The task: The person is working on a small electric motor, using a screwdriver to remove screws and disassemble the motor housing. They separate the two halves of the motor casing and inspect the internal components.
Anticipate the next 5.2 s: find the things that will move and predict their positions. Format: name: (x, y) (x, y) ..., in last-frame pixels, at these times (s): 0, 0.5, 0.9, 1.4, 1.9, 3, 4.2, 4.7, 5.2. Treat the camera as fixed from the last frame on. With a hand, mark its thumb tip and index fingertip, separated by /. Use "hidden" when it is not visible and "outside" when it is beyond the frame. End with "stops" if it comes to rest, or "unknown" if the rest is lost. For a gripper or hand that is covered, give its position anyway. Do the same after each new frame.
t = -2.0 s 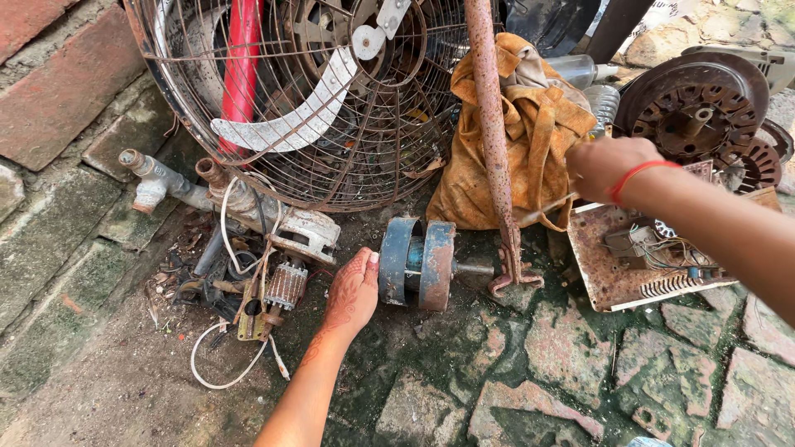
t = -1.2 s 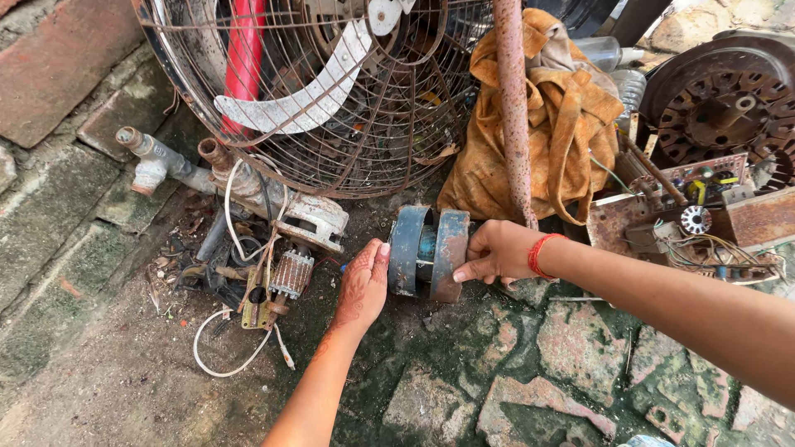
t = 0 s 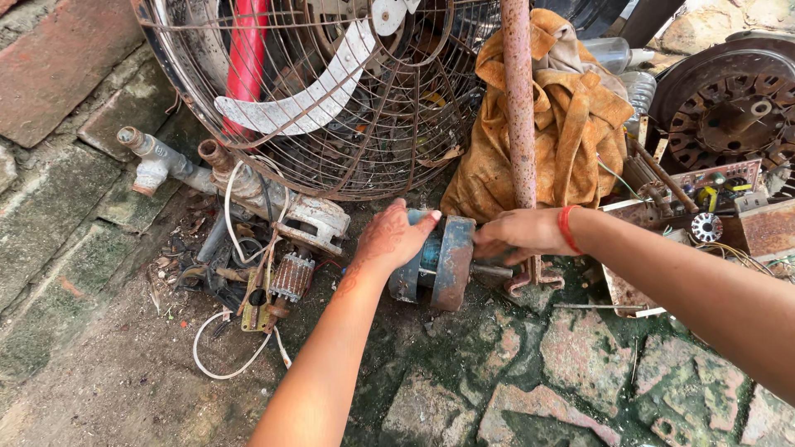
blue rusty electric motor: (432, 261) (431, 251) (431, 241) (433, 243) (434, 247) (437, 263) stops
left hand: (437, 213)/(399, 202) (422, 246)/(387, 205) (415, 263)/(388, 228) (401, 237)/(392, 248) (398, 202)/(390, 213) (402, 202)/(395, 235) (398, 213)/(395, 220) (401, 210)/(396, 216) (402, 204)/(394, 228)
right hand: (472, 243)/(469, 250) (487, 265)/(485, 265) (496, 235)/(474, 222) (448, 233)/(465, 204) (454, 241)/(469, 200) (467, 285)/(472, 227) (477, 215)/(479, 234) (474, 213)/(475, 229) (474, 218)/(477, 238)

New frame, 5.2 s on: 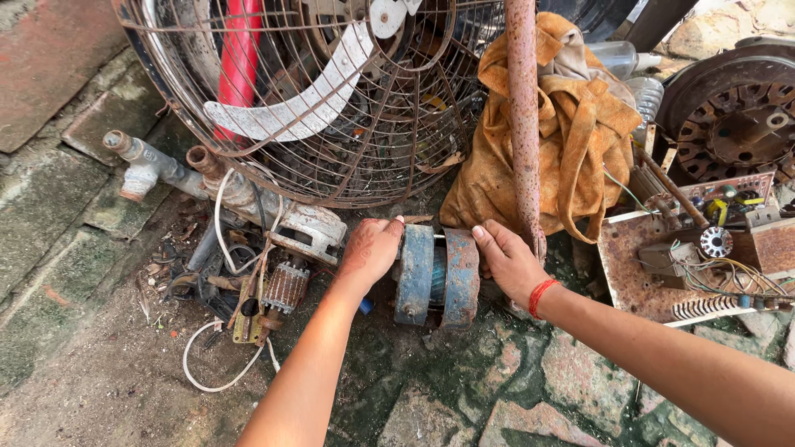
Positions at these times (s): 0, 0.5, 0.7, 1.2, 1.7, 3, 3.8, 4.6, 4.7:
long thin metal bolt: (439, 236) (440, 235) (438, 234) (440, 231) (438, 232) (435, 225) stops
left hand: (400, 214)/(391, 239) (400, 212)/(394, 229) (400, 211)/(390, 233) (401, 215)/(395, 226) (400, 206)/(397, 223) (397, 204)/(394, 218) (403, 196)/(391, 217) stops
right hand: (475, 230)/(478, 251) (476, 230)/(478, 250) (476, 230)/(479, 251) (477, 228)/(479, 248) (476, 228)/(477, 247) (475, 224)/(474, 238) stops

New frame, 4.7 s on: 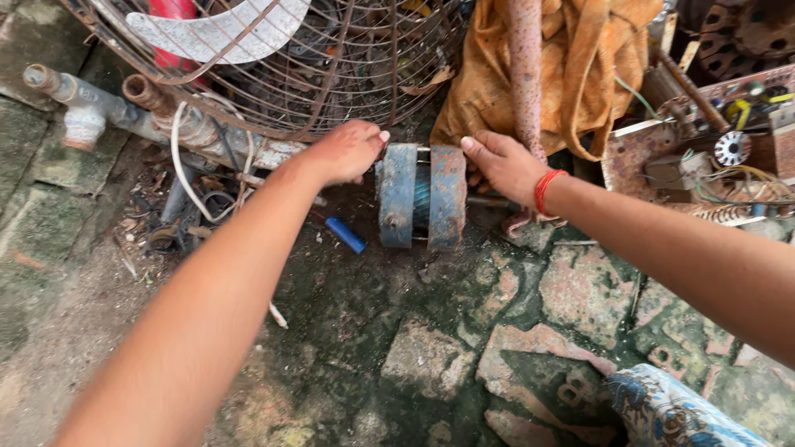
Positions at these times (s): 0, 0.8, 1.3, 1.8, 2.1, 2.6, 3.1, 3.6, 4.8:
blue rusty electric motor: (421, 196) (430, 182) (428, 181) (425, 182) (425, 183) (423, 182) stops
long thin metal bolt: (424, 149) (425, 139) (426, 133) (421, 134) stops
left hand: (390, 130)/(375, 150) (381, 128)/(374, 141) (381, 118)/(372, 153) (375, 123)/(369, 143) (379, 119)/(373, 138) (369, 116)/(369, 141) (377, 116)/(371, 136) (369, 104)/(358, 134) (369, 110)/(358, 144)
right hand: (464, 143)/(465, 164) (461, 122)/(479, 138) (461, 120)/(473, 134) (458, 119)/(474, 139) (457, 120)/(473, 138) (456, 119)/(471, 142) (455, 117)/(468, 143) (455, 116)/(471, 141) (452, 120)/(464, 144)

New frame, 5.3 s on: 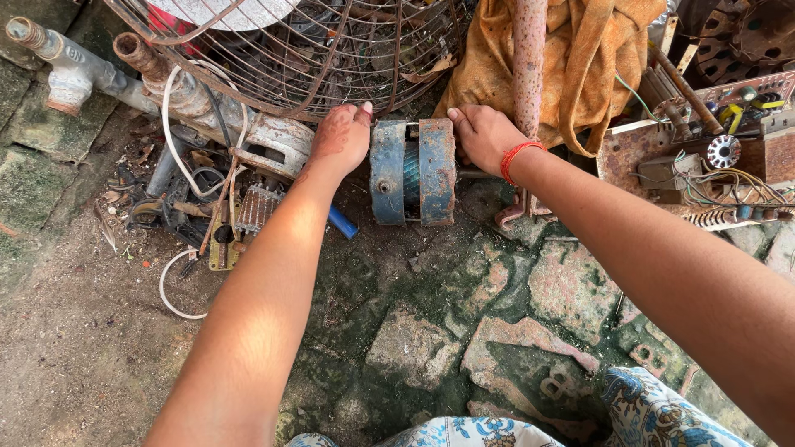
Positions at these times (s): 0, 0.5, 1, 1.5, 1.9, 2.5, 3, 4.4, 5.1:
blue rusty electric motor: (412, 173) (412, 171) (427, 182) (428, 164) (425, 173) (431, 169) stops
long thin metal bolt: (412, 123) (413, 123) (425, 129) (424, 147) (423, 162) (448, 150) (490, 113) outside outside
left hand: (370, 101)/(360, 122) (368, 102)/(360, 121) (375, 113)/(370, 139) (369, 134)/(367, 165) (365, 153)/(367, 189) (365, 153)/(361, 182) (391, 131)/(386, 133) outside outside
right hand: (450, 111)/(461, 139) (452, 110)/(463, 139) (464, 116)/(469, 146) (466, 131)/(471, 150) (460, 143)/(471, 163) (477, 132)/(484, 139) (524, 79)/(535, 84) outside/(527, 8) (473, 24)/(453, 19)

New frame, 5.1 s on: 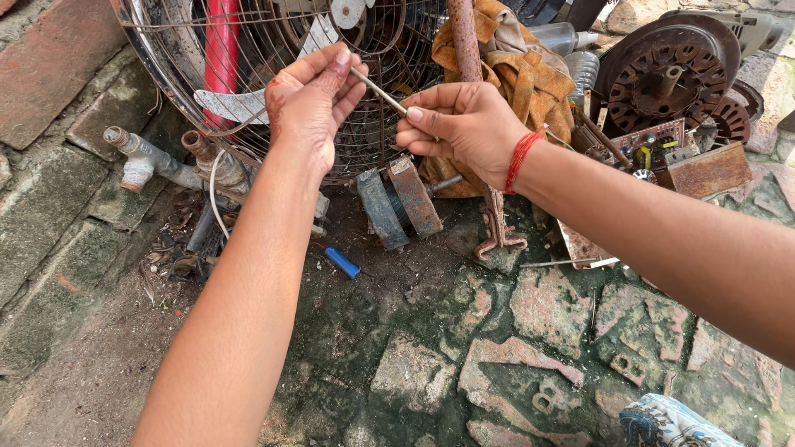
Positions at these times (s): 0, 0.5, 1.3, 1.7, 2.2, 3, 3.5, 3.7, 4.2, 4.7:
long thin metal bolt: (379, 92) (370, 63) (369, 66) (375, 76) (382, 93) (374, 73) (363, 69) (360, 64) (360, 70) (363, 72)
left hand: (345, 55)/(345, 50) (330, 22)/(326, 16) (327, 18)/(334, 25) (331, 33)/(336, 43) (330, 35)/(345, 38) (321, 14)/(336, 26) (300, 2)/(324, 20) (296, 6)/(324, 20) (299, 10)/(321, 20) (298, 14)/(320, 31)
right hand: (413, 110)/(403, 108) (399, 85)/(393, 74) (401, 91)/(395, 72) (410, 92)/(400, 86) (403, 105)/(384, 125) (410, 107)/(410, 123) (406, 92)/(395, 118) (402, 93)/(392, 118) (402, 97)/(392, 123) (404, 99)/(393, 123)

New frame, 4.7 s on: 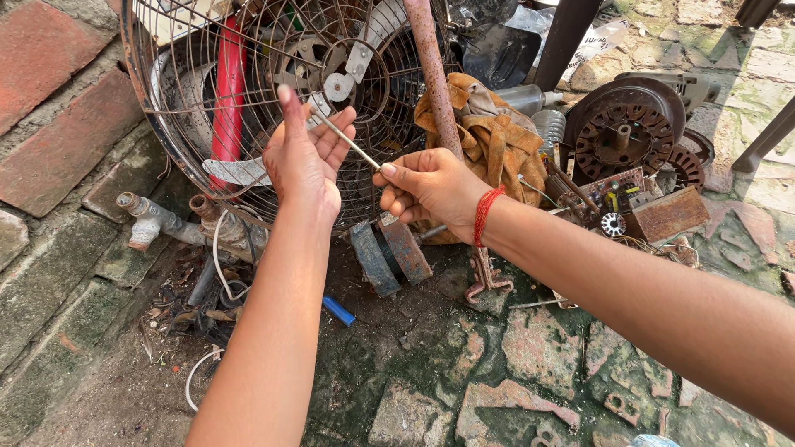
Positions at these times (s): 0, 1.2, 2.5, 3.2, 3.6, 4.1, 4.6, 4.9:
long thin metal bolt: (349, 142) (353, 148) (356, 159) (358, 156) (362, 153) (452, 219) (525, 257) (525, 257)
left hand: (294, 99)/(313, 110) (309, 109)/(314, 113) (318, 118)/(319, 122) (319, 112)/(323, 120) (320, 113)/(331, 121) (379, 163)/(388, 179) (381, 180)/(384, 193) (355, 185)/(357, 193)
right hand: (385, 164)/(377, 183) (386, 168)/(379, 187) (385, 173)/(380, 193) (387, 170)/(382, 190) (389, 170)/(383, 189) (490, 228)/(504, 238) (547, 243)/(547, 239) (551, 312)/(551, 287)

